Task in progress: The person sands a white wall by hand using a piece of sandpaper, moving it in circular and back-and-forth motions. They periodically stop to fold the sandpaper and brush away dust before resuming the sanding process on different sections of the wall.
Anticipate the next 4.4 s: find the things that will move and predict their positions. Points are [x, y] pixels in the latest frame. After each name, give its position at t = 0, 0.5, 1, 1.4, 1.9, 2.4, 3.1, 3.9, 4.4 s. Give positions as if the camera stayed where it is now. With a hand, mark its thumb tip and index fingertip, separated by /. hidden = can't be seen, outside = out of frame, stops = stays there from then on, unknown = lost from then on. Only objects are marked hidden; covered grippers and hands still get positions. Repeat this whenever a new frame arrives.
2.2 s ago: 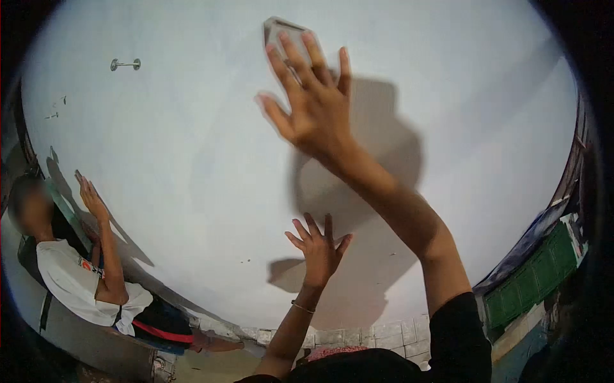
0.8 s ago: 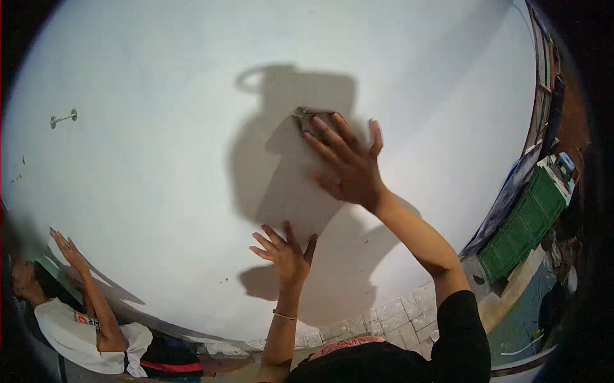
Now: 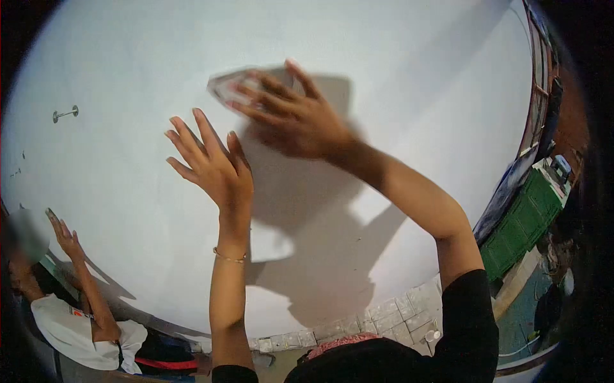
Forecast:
folded piece of sandpaper: [240, 87] [264, 63] [289, 41] [309, 26] [284, 116] [338, 124] [316, 187] [305, 149] [305, 157]
left hand: [238, 135]/[201, 114] [237, 130]/[202, 108] [238, 131]/[202, 107] [235, 130]/[199, 108] [242, 143]/[212, 121] [253, 156]/[228, 131] [250, 187]/[224, 169] [207, 249]/[231, 214] [256, 267]/[221, 220]
right hand: [258, 126]/[240, 92] [320, 16]/outside outside [307, 80]/[305, 39] [289, 155]/[286, 117] [316, 164]/[322, 132] [305, 217]/[306, 195] [291, 191]/[295, 158] [295, 193]/[296, 161]

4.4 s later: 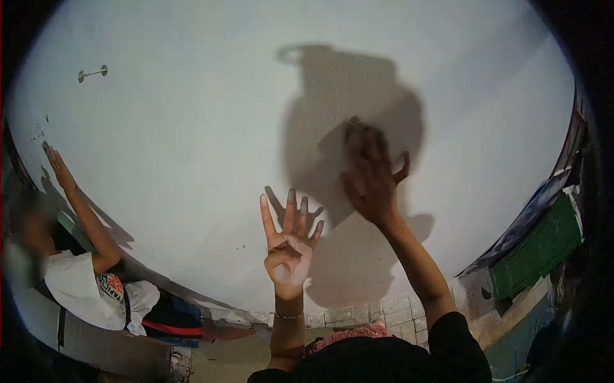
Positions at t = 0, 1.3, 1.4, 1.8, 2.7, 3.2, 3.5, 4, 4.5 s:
folded piece of sandpaper: [365, 139] [333, 99] [311, 126] [463, 105] [459, 111] [476, 92] [471, 105] [472, 126] [517, 106]
left hand: [298, 252]/[264, 196] [314, 149]/[286, 121] [318, 152]/[287, 121] [325, 152]/[289, 123] [432, 162]/[415, 117] [454, 173]/[440, 130] [453, 170]/[440, 128] [451, 170]/[440, 127] [448, 170]/[441, 130]
right hand: [348, 176]/[355, 142] [331, 149]/[329, 117] [332, 158]/[324, 131] [419, 137]/[441, 113] [452, 141]/[462, 115] [475, 129]/[480, 105] [476, 142]/[477, 119] [479, 146]/[480, 128] [503, 132]/[510, 114]

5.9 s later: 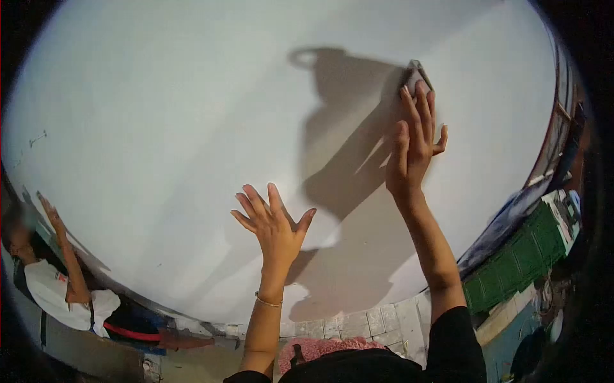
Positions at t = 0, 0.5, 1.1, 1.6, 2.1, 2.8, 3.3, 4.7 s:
folded piece of sandpaper: [417, 82] [346, 135] [294, 87] [207, 182] [183, 143] [119, 180] [165, 59] [226, 169]
left hand: [311, 211]/[265, 184] [312, 197]/[265, 166] [256, 222]/[213, 192] [229, 226]/[173, 198] [223, 226]/[170, 198] [223, 229]/[171, 213] [222, 235]/[170, 221] [208, 218]/[164, 188]
right hand: [373, 136]/[381, 102] [358, 166]/[354, 135] [262, 160]/[264, 121] [221, 211]/[206, 185] [194, 187]/[181, 165] [135, 204]/[120, 182] [167, 117]/[151, 80] [240, 199]/[222, 173]

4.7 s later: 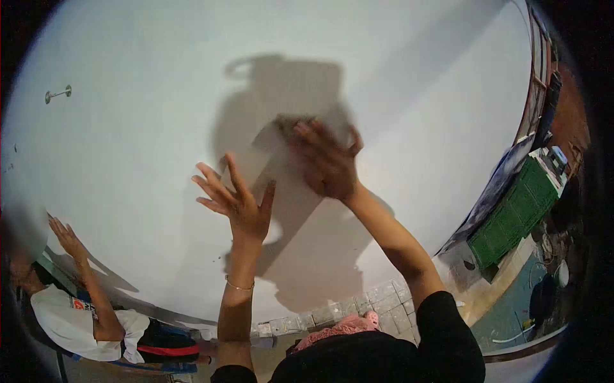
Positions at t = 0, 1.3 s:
folded piece of sandpaper: [297, 130] [400, 56]
left hand: [275, 183]/[225, 158] [382, 141]/[358, 107]
right hand: [309, 158]/[298, 132] [394, 92]/[397, 64]

